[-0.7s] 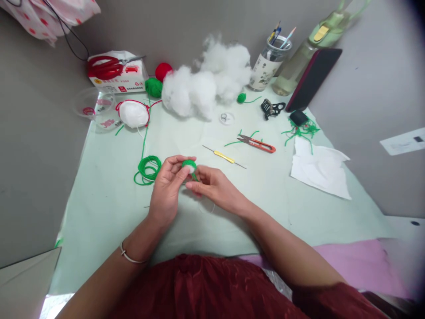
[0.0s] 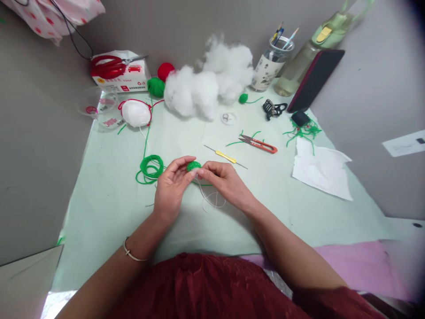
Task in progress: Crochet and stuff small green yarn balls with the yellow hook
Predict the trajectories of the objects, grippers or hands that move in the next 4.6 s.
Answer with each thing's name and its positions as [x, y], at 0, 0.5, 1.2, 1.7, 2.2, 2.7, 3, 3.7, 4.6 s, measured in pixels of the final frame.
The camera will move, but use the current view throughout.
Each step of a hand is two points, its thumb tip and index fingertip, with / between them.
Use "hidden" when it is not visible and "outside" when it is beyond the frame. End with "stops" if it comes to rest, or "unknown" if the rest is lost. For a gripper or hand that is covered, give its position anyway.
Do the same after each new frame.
small green crochet piece: [194, 167] [194, 169] [189, 167] [193, 166] [186, 166] [187, 165] [185, 165] [183, 163] [187, 166]
yellow crochet hook: [226, 157] [226, 157] [226, 157] [226, 157] [226, 157] [217, 169] [214, 183] [211, 184] [216, 192]
left hand: [198, 170]/[194, 161] [200, 171]/[194, 167] [197, 170]/[188, 165] [196, 168]/[190, 164] [191, 167]/[183, 162] [190, 164]/[190, 157] [188, 164]/[189, 158] [188, 163]/[185, 157] [192, 166]/[190, 160]
right hand: [195, 168]/[203, 183] [201, 173]/[199, 184] [196, 178]/[194, 185] [194, 172]/[202, 186] [204, 164]/[202, 170] [216, 167]/[214, 167] [203, 170]/[197, 178] [197, 174]/[192, 177] [196, 173]/[195, 180]

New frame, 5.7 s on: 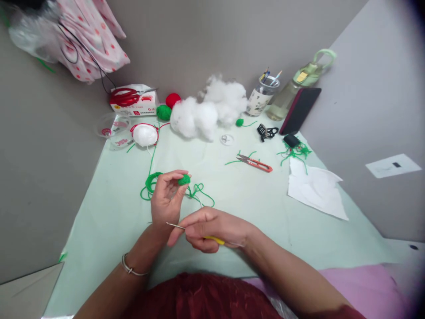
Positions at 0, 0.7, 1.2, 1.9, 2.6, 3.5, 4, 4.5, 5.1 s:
small green crochet piece: [185, 180] [181, 179] [185, 181] [188, 181] [190, 183] [191, 187] [191, 183] [187, 182] [185, 187]
yellow crochet hook: [211, 238] [226, 174] [226, 174] [226, 174] [232, 173] [209, 204] [214, 202] [226, 181] [228, 182]
orange-red thread snips: [256, 163] [245, 162] [246, 173] [252, 162] [258, 165] stops
left hand: [188, 183]/[180, 179] [185, 178]/[180, 170] [189, 180]/[186, 177] [188, 181]/[185, 178] [192, 182]/[191, 179] [196, 186]/[191, 181] [193, 184]/[187, 178] [189, 181]/[184, 176] [186, 181]/[190, 182]
right hand: [185, 224]/[172, 237] [252, 168]/[246, 168] [245, 165]/[240, 169] [255, 163]/[251, 161] [228, 179]/[225, 178] [199, 202]/[192, 204] [200, 198]/[195, 197] [229, 174]/[225, 175] [212, 138]/[216, 132]

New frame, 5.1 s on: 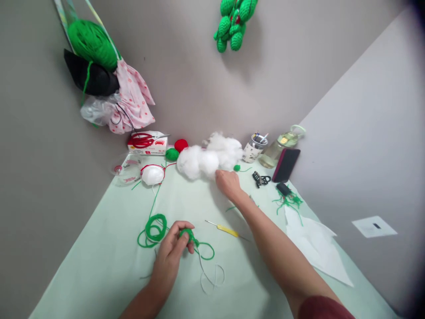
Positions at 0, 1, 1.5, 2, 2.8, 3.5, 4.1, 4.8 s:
small green crochet piece: [187, 235] [178, 231] [174, 229] [169, 231] [163, 229] [163, 227] [169, 238] hidden
large mass of white stuffing: [209, 158] [207, 162] [207, 166] [191, 198] [188, 177] [218, 138] [217, 150] [217, 150]
small tuft of white stuffing: hidden hidden hidden [158, 225] [151, 220] [158, 216] [160, 224] [188, 235]
right hand: [213, 181]/[217, 175] [214, 146]/[217, 143] [224, 146]/[218, 145] [187, 181]/[187, 185] [173, 214]/[155, 198] [194, 155]/[189, 145] [190, 234]/[191, 246] [184, 242]/[189, 238]

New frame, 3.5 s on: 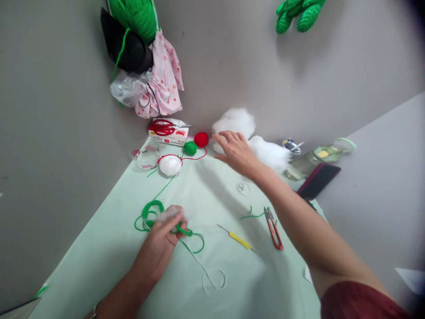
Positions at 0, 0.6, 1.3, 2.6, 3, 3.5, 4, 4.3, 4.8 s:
small green crochet piece: [177, 228] [182, 242] hidden [191, 244] [186, 240] [193, 245] [210, 231] [205, 232] [211, 230]
large mass of white stuffing: [249, 140] [245, 153] stops
small tuft of white stuffing: [173, 214] [175, 225] [200, 240] [194, 226] [187, 223] [194, 231] [202, 235] [198, 237] [203, 238]
left hand: [183, 210]/[179, 217] [193, 225]/[187, 230] [207, 249]/[202, 241] [199, 229]/[193, 234] [196, 227]/[189, 228] [201, 234]/[194, 234] [205, 240]/[198, 231] [200, 238]/[198, 233] [203, 237]/[201, 233]
right hand: [217, 154]/[213, 141] [205, 243]/[205, 256] [196, 247]/[201, 244] [190, 252]/[201, 223] [205, 256]/[204, 266] [193, 247]/[198, 248] [211, 236]/[213, 251] [204, 242]/[206, 253] [212, 238]/[212, 251]

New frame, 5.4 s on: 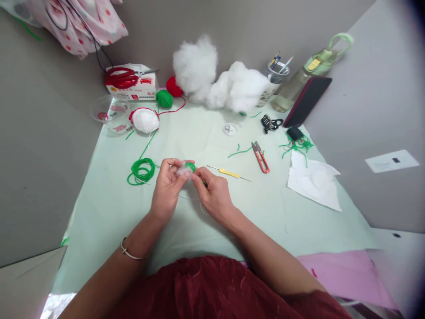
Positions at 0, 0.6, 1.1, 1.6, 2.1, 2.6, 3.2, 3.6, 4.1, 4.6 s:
small tuft of white stuffing: [185, 173] [185, 176] [188, 179] [188, 182] [187, 183] [194, 176] [187, 185] [184, 182] [193, 175] [184, 177]
left hand: [192, 171]/[181, 167] [190, 174]/[184, 173] [194, 175]/[188, 165] [190, 173]/[184, 172] [191, 174]/[184, 170] [198, 175]/[190, 169] [189, 174]/[182, 174] [186, 174]/[176, 175] [199, 175]/[190, 173] [195, 173]/[185, 171]
right hand: [192, 176]/[192, 183] [189, 179]/[196, 187] [196, 181]/[195, 186] [192, 178]/[199, 185] [193, 185]/[196, 189] [197, 175]/[202, 181] [194, 180]/[203, 190] [191, 181]/[196, 180] [197, 176]/[205, 182] [189, 178]/[196, 188]

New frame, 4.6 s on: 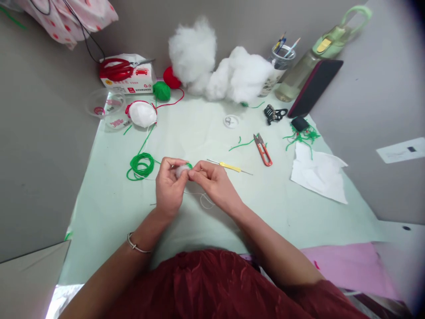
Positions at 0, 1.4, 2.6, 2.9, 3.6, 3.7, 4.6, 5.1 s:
small tuft of white stuffing: [182, 171] [194, 169] [188, 168] [190, 168] [185, 172] [182, 171] [190, 174] [187, 177]
right hand: [186, 172]/[195, 182] [199, 168]/[204, 174] [192, 173]/[199, 172] [188, 168]/[201, 175] [194, 175]/[193, 182] [191, 176]/[193, 184] [192, 172]/[192, 181] [185, 168]/[195, 179]

